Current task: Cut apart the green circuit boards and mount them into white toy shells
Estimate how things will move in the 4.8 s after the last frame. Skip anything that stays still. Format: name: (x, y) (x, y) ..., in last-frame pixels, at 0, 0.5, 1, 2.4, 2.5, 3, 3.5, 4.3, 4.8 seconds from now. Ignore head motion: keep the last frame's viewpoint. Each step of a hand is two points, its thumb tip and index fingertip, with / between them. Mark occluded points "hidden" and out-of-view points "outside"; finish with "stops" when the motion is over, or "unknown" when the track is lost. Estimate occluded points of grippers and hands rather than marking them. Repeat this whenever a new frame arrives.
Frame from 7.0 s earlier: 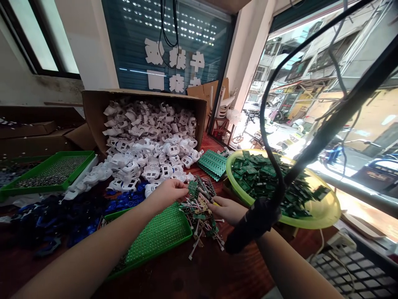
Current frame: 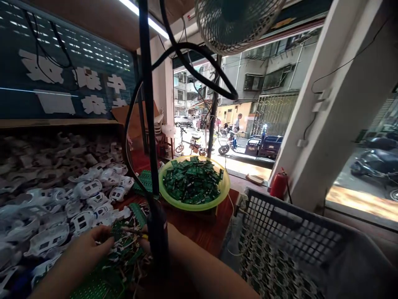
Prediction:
yellow-handled cutting pliers: (138, 233) (134, 236) hidden (138, 240) (137, 241) (134, 243) stops
green circuit board strip: hidden hidden (127, 221) (76, 262) (76, 261) (68, 264) (63, 266) (60, 271) (59, 270)

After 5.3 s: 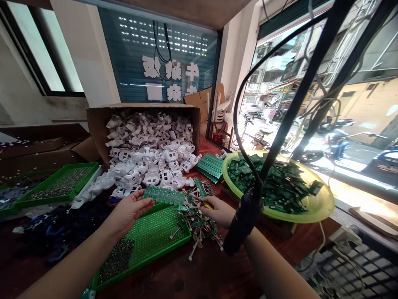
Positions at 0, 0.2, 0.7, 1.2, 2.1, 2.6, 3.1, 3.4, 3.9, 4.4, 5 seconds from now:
green circuit board strip: (164, 196) (166, 195) (169, 195) (177, 194) (172, 189) (172, 190) (172, 185) (169, 186) (175, 189) (174, 187) (176, 184)
left hand: (151, 198)/(145, 188) (153, 197)/(147, 186) (157, 197)/(151, 185) (172, 196)/(168, 184) (161, 193)/(157, 185) (164, 188)/(157, 179) (168, 188)/(161, 177) (164, 187)/(156, 178) (172, 193)/(169, 182) (171, 190)/(166, 178) (174, 190)/(170, 178)
right hand: (201, 208)/(201, 206) (200, 209)/(200, 211) (200, 210)/(206, 215) (204, 205)/(207, 209) (201, 203)/(202, 206) (199, 205)/(203, 210) (202, 202)/(204, 206) (200, 201)/(202, 203) (200, 205)/(203, 210) (198, 201)/(202, 204) (200, 199)/(203, 203)

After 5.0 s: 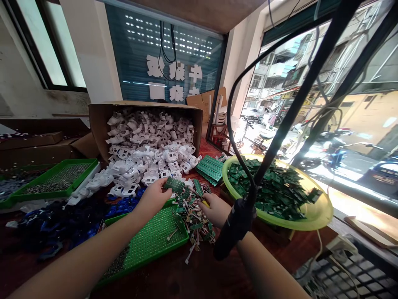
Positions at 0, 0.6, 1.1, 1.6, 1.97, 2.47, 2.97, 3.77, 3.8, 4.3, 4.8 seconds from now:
green circuit board strip: (175, 185) (177, 188) (179, 184) (183, 187) (181, 184) (179, 184) (183, 187) stops
left hand: (174, 190)/(170, 179) (178, 192)/(179, 184) (179, 189)/(180, 183) (178, 191)/(175, 188) (182, 188)/(177, 178) (180, 188)/(178, 181) (187, 191)/(188, 187) (186, 195)/(189, 188) (187, 195)/(190, 189) (188, 196)/(191, 188) (190, 194)/(190, 189)
right hand: (199, 201)/(202, 205) (198, 204)/(201, 210) (200, 202)/(203, 202) (199, 205)/(200, 208) (199, 208)/(202, 211) (202, 208)/(204, 213) (199, 209)/(201, 213) (197, 207)/(196, 209) (197, 207)/(196, 209) (197, 208)/(197, 212) (198, 206)/(199, 207)

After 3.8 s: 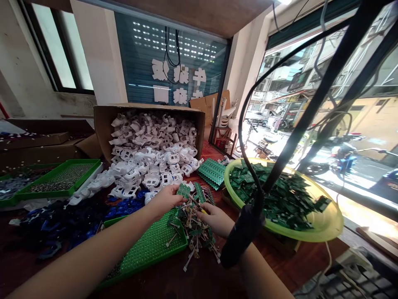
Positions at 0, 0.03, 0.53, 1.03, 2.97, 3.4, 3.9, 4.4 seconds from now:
yellow-handled cutting pliers: (200, 208) (200, 209) (202, 209) (201, 207) hidden (224, 199) (214, 203) (202, 209)
green circuit board strip: (200, 193) (200, 193) (200, 193) (200, 193) (200, 193) (200, 193) (202, 185) (169, 181)
left hand: (186, 198)/(189, 192) (186, 199)/(190, 192) (187, 200)/(191, 192) (190, 198)/(190, 192) (193, 180)/(192, 182) unknown

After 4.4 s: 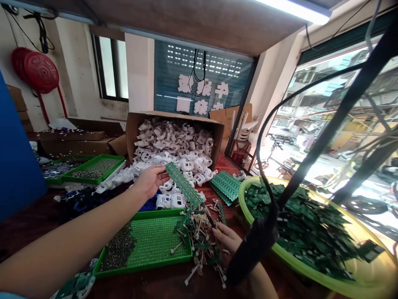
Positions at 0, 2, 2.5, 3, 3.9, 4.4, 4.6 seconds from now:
green circuit board strip: (183, 185) (191, 190) (192, 191) (190, 191) (177, 197) (173, 199) (175, 200)
left hand: (166, 168)/(165, 167) (172, 175)/(170, 174) (174, 176)/(172, 175) (172, 177)/(170, 176) (161, 183)/(158, 184) stops
right hand: (213, 230)/(209, 229) (211, 227)/(209, 232) (211, 227)/(209, 234) (209, 230)/(208, 223) (209, 229)/(209, 229) (203, 233)/(205, 237) (202, 232)/(208, 238)

